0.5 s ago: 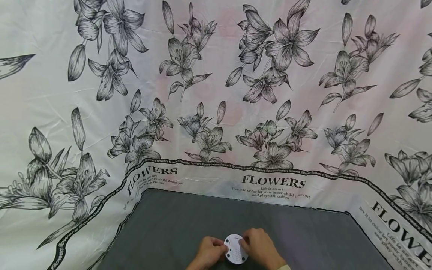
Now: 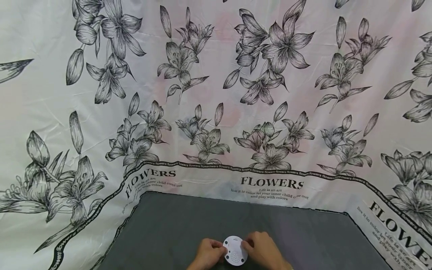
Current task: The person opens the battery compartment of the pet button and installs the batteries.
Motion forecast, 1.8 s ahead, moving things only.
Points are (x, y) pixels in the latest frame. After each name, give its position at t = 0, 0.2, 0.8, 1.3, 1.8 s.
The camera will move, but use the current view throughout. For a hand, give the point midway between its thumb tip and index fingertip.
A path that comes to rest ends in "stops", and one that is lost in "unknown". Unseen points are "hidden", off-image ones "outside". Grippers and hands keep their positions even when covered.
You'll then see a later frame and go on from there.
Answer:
round white pet button with pink top: (236, 251) (235, 251) (236, 247) (238, 237) (238, 244)
left hand: (228, 247) (228, 247) (231, 242) (233, 227) (233, 236)
right hand: (246, 244) (249, 249) (250, 250) (251, 235) (249, 244)

